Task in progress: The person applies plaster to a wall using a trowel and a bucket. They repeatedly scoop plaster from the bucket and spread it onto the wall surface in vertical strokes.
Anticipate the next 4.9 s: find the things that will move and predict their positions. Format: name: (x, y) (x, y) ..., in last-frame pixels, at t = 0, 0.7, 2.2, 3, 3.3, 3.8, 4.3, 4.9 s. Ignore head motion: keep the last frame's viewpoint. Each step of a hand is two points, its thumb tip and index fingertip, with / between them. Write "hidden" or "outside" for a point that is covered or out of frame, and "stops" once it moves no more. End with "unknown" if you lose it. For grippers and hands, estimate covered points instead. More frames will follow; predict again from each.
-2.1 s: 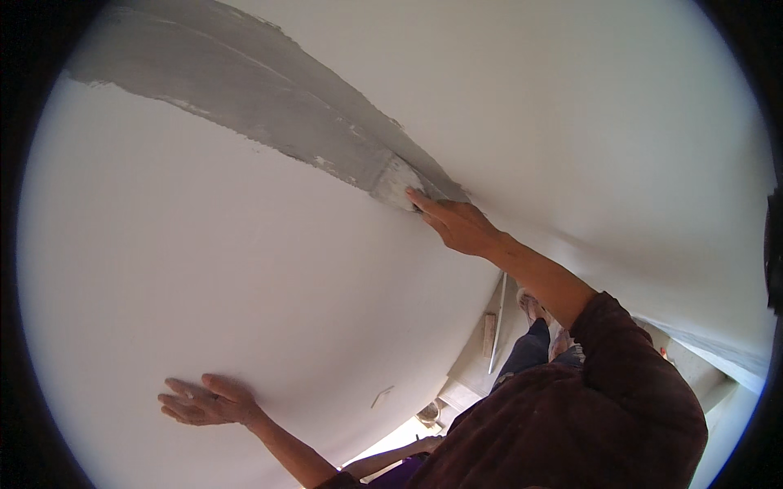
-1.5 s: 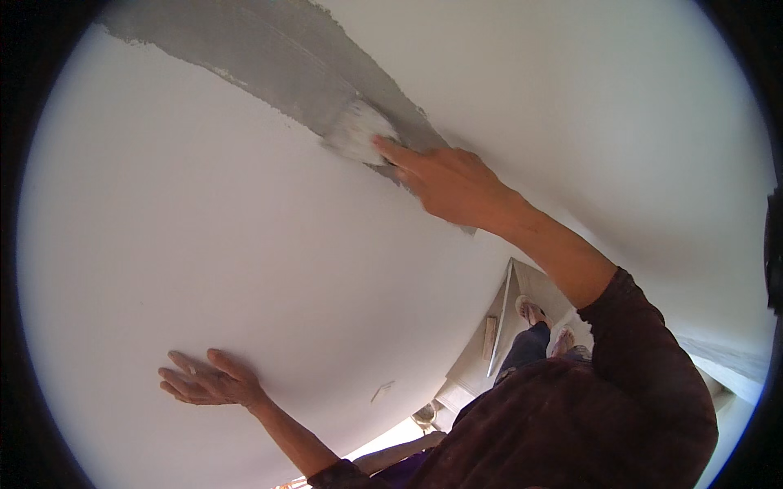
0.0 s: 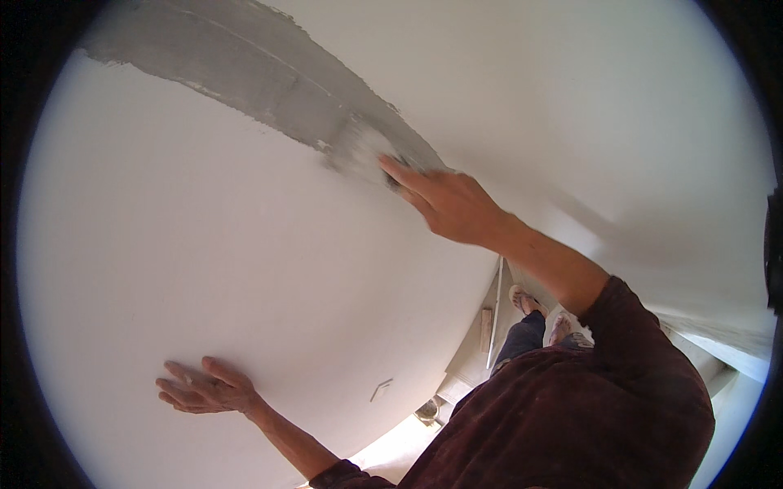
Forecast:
putty knife with black and yellow handle: (384, 171) (230, 114) hidden (286, 38) (372, 114) (469, 210) (435, 183) (426, 176)
right hand: (405, 196)/(386, 160) (259, 136)/(240, 85) unknown

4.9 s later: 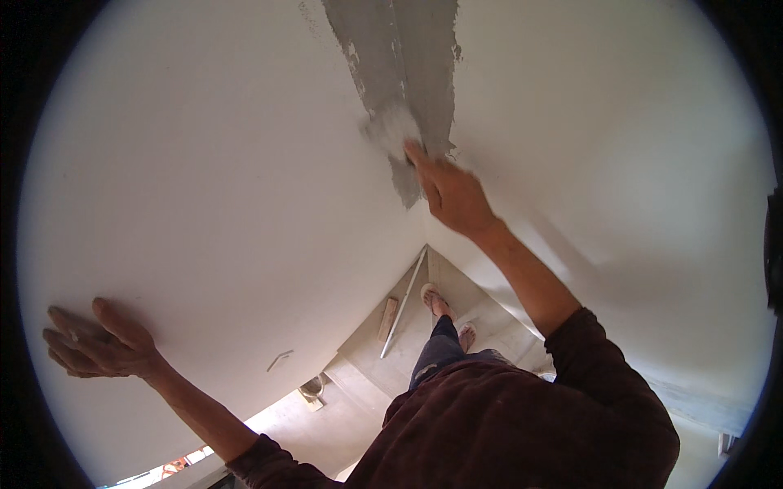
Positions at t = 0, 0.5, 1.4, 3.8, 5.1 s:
putty knife with black and yellow handle: (407, 149) (397, 136) (405, 161) (458, 280) (551, 242)
left hand: (96, 303)/(54, 302) (93, 304)/(51, 312) (92, 306)/(50, 314) (99, 306)/(71, 312) unknown
right hand: (421, 179)/(412, 144) (400, 165)/(406, 125) (411, 186)/(407, 152) (460, 297)/(461, 278) (547, 295)/(544, 276)

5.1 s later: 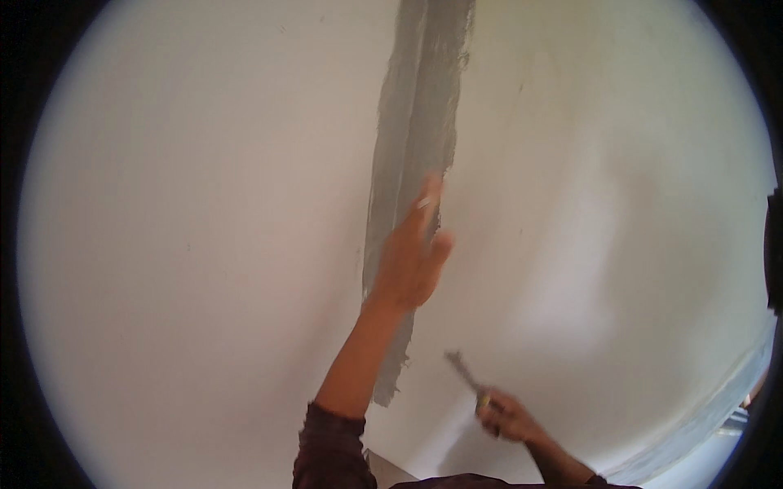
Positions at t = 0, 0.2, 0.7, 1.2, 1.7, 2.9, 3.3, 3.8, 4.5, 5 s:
putty knife with black and yellow handle: (472, 381) (477, 150) (441, 22) (396, 309) (387, 246) (387, 455) (379, 426) (370, 408) (383, 382) (389, 192)
left hand: (452, 232)/(431, 183) (295, 348)/(243, 296) (264, 402)/(227, 389) (263, 413)/(235, 403) (249, 418)/(227, 409) (212, 392)/(171, 360) (155, 435)/(110, 418) (178, 459)/(139, 448) (269, 483)/(252, 484) unknown
right hand: (477, 408)/(474, 403) (476, 190)/(465, 187) (433, 10)/(439, 29) (410, 326)/(405, 299) (392, 273)/(391, 238) (388, 454)/(388, 460) (376, 430)/(382, 436) (371, 409)/(377, 416) (388, 390)/(396, 395) (389, 201)/(401, 193)

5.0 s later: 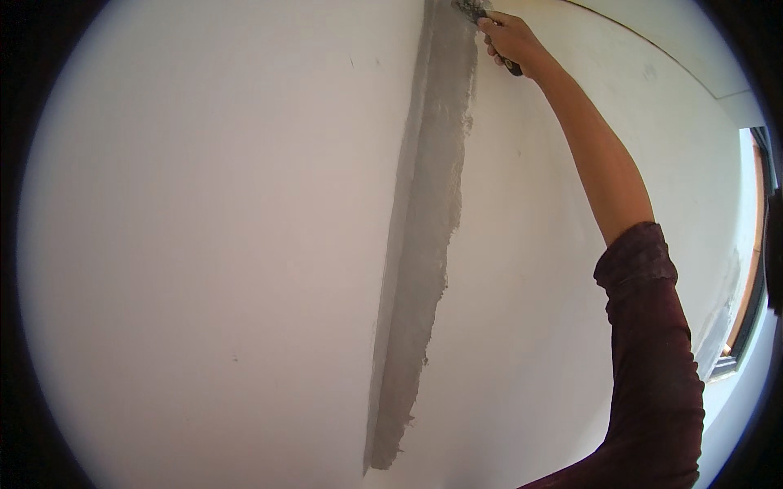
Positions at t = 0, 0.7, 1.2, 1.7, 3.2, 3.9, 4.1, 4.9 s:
putty knife with black and yellow handle: (480, 17) (471, 173) hidden hidden outside outside outside outside
right hand: (483, 17)/(483, 26) (490, 200)/(494, 208) outside outside outside unknown

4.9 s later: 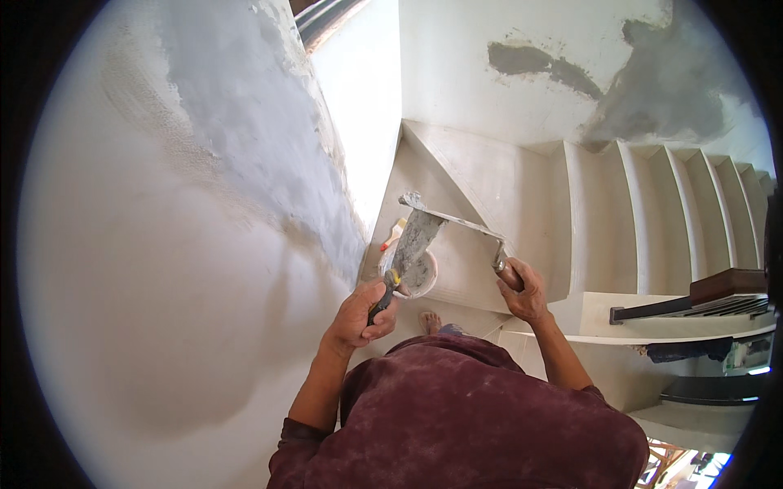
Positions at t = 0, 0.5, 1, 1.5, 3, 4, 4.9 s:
putty knife with black and yellow handle: (399, 267) (355, 253) (397, 264) (396, 261) (394, 289) (383, 324) (383, 309)
long trowel with wooden handle: (471, 229) (483, 225) (477, 213) (467, 246) (419, 280) stops
left hand: (378, 281)/(404, 290) (337, 274)/(370, 270) (376, 277)/(406, 285) (376, 276)/(406, 284) (398, 295)/(397, 302) (385, 330)/(388, 335) (385, 315)/(388, 323)
right hand: (502, 281)/(506, 261) (533, 272)/(535, 256) (542, 256)/(500, 267) (533, 258)/(503, 271) (441, 305)/(439, 290) (429, 283)/(431, 283) (428, 278)/(433, 282)

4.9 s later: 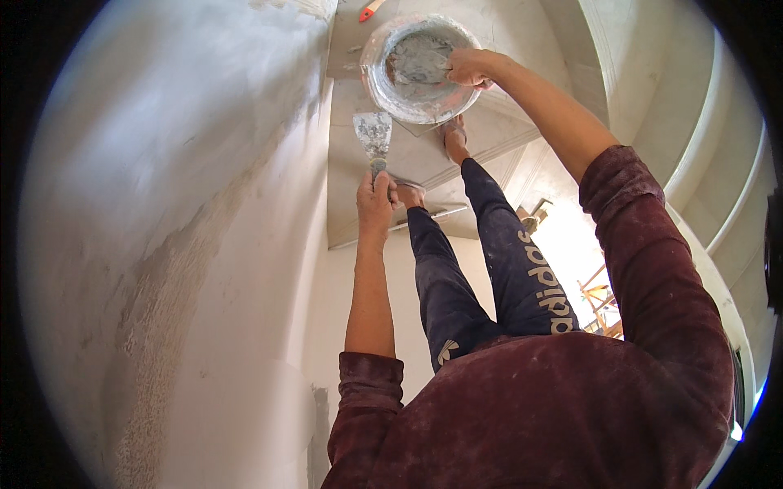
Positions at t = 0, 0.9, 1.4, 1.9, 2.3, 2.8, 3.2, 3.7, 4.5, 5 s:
putty knife with black and yellow handle: (377, 156) (386, 149) (403, 164) (392, 177) (385, 177) (313, 408) outside outside outside outside
long trowel with wooden handle: (433, 66) (478, 92) (480, 106) (495, 105) (453, 94) (437, 69) hidden hidden hidden hidden
left hand: (384, 171)/(390, 182) (381, 170)/(395, 171) (395, 191)/(411, 181) (385, 205)/(396, 195) (383, 217)/(397, 197) (345, 426)/(356, 393) outside outside outside outside
right hand: (452, 78)/(462, 83) (526, 155)/(511, 126) (514, 172)/(504, 139) (522, 167)/(514, 130) (471, 129)/(466, 119) (393, 76)/(393, 68) (387, 106)/(376, 96) (306, 353)/(298, 351) (251, 372)/(238, 389) (273, 365)/(261, 385)

